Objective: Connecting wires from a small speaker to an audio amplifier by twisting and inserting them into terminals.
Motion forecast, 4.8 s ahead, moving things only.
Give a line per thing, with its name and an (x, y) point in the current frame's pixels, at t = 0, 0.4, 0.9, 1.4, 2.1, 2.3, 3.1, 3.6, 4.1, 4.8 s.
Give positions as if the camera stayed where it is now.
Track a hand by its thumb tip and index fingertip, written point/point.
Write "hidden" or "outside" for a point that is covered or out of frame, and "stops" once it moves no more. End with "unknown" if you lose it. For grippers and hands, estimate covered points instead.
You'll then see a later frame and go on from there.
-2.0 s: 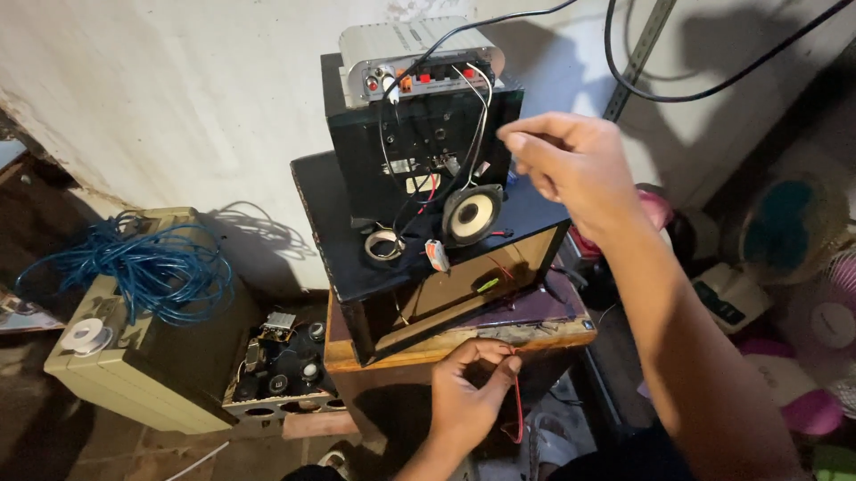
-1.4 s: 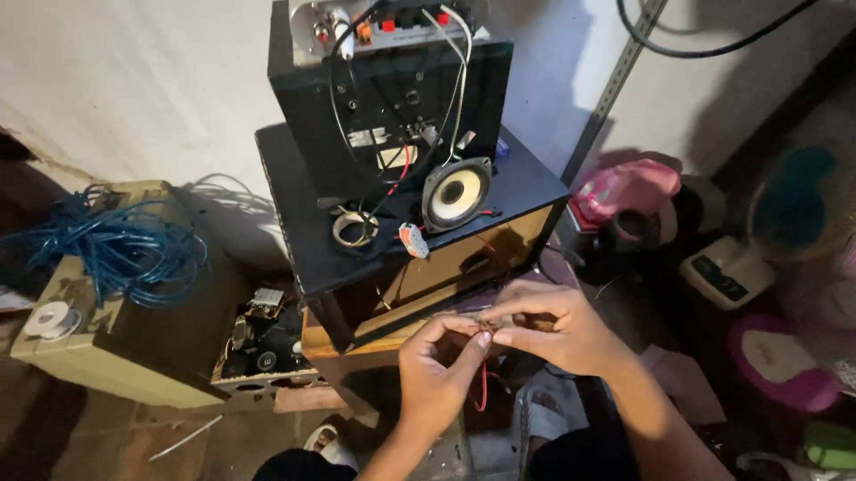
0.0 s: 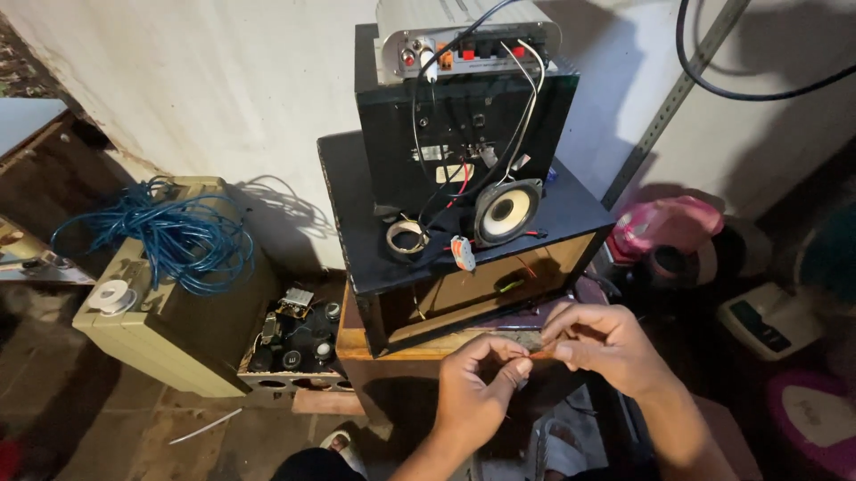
thin red and black wire: (524, 366) (524, 371) (519, 390) (521, 387) (488, 384) (466, 372) (462, 373) (464, 373) (489, 377) (518, 383)
left hand: (527, 359)/(524, 358) (528, 360)/(525, 359) (529, 360)/(525, 359) (530, 365)/(527, 364) (490, 340)/(486, 333) (466, 329)/(463, 337) (463, 330)/(463, 333) (466, 332)/(464, 335) (484, 333)/(480, 330) (523, 340)/(522, 338)
right hand: (554, 349)/(543, 342) (543, 354)/(535, 354) (548, 345)/(545, 353) (549, 350)/(546, 357) (518, 307)/(511, 293) (486, 288)/(490, 268) (476, 273)/(479, 275) (480, 273)/(475, 270) (501, 284)/(493, 279) (537, 324)/(529, 331)

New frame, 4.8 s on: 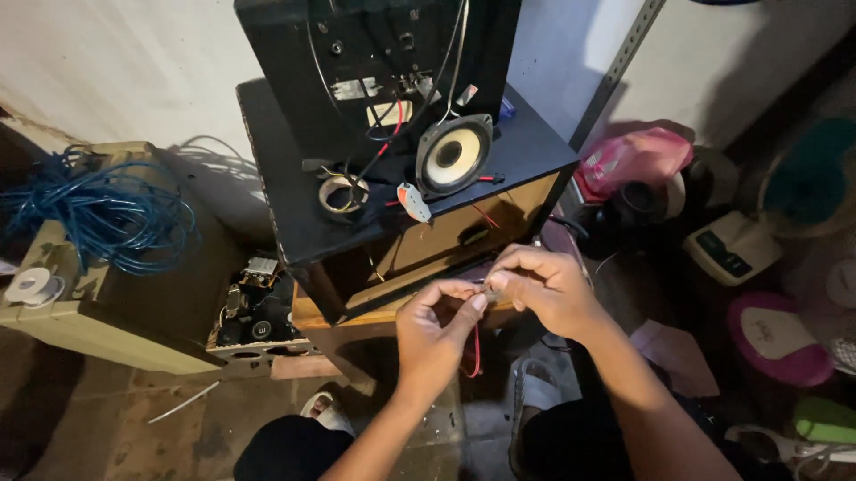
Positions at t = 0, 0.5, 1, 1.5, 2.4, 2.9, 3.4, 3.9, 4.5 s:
thin red and black wire: (477, 341) (478, 342) (493, 349) (495, 346) (477, 301) (477, 306) (498, 345) (503, 340) (489, 301)
left hand: (481, 297)/(480, 294) (482, 300)/(476, 294) (501, 322)/(498, 317) (491, 312)/(487, 306) (454, 278)/(443, 274) (463, 285)/(453, 285) (485, 303)/(473, 299) (490, 306)/(479, 307) (350, 249)/(350, 236)
right hand: (496, 278)/(488, 285) (493, 271)/(489, 286) (499, 264)/(487, 287) (498, 272)/(483, 291) (486, 314)/(477, 317) (487, 322)/(487, 332) (485, 309)/(480, 299) (490, 289)/(487, 290) (500, 254)/(495, 249)

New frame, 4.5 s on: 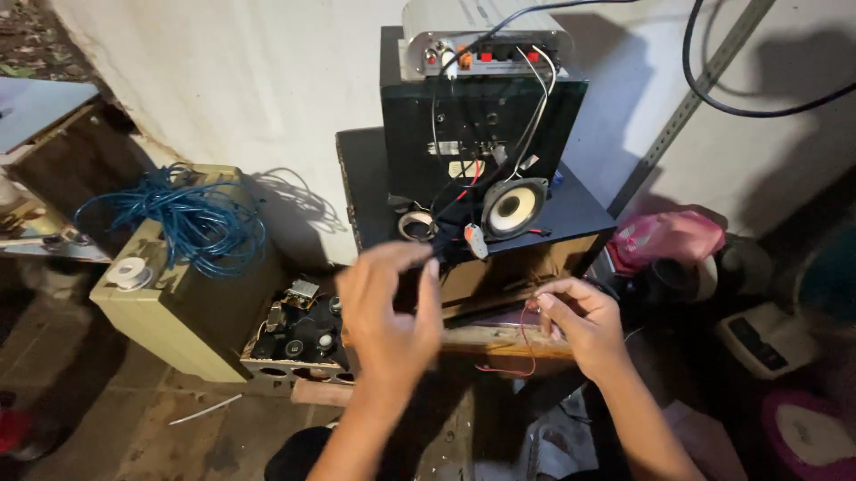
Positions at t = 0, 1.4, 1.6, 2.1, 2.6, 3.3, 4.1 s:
thin red and black wire: (526, 339) (523, 335) (523, 335) (538, 324) (545, 313) (575, 316) (577, 312)
left hand: (430, 265)/(434, 254) (388, 220)/(387, 205) (382, 219)/(380, 203) (302, 223)/(306, 218) (308, 227)/(310, 221) (307, 225)/(308, 222) (319, 221)/(320, 217)
right hand: (541, 298)/(536, 293) (530, 298)/(527, 294) (531, 298)/(525, 293) (550, 285)/(544, 279) (575, 259)/(570, 254) (604, 255)/(603, 248) (622, 244)/(617, 241)

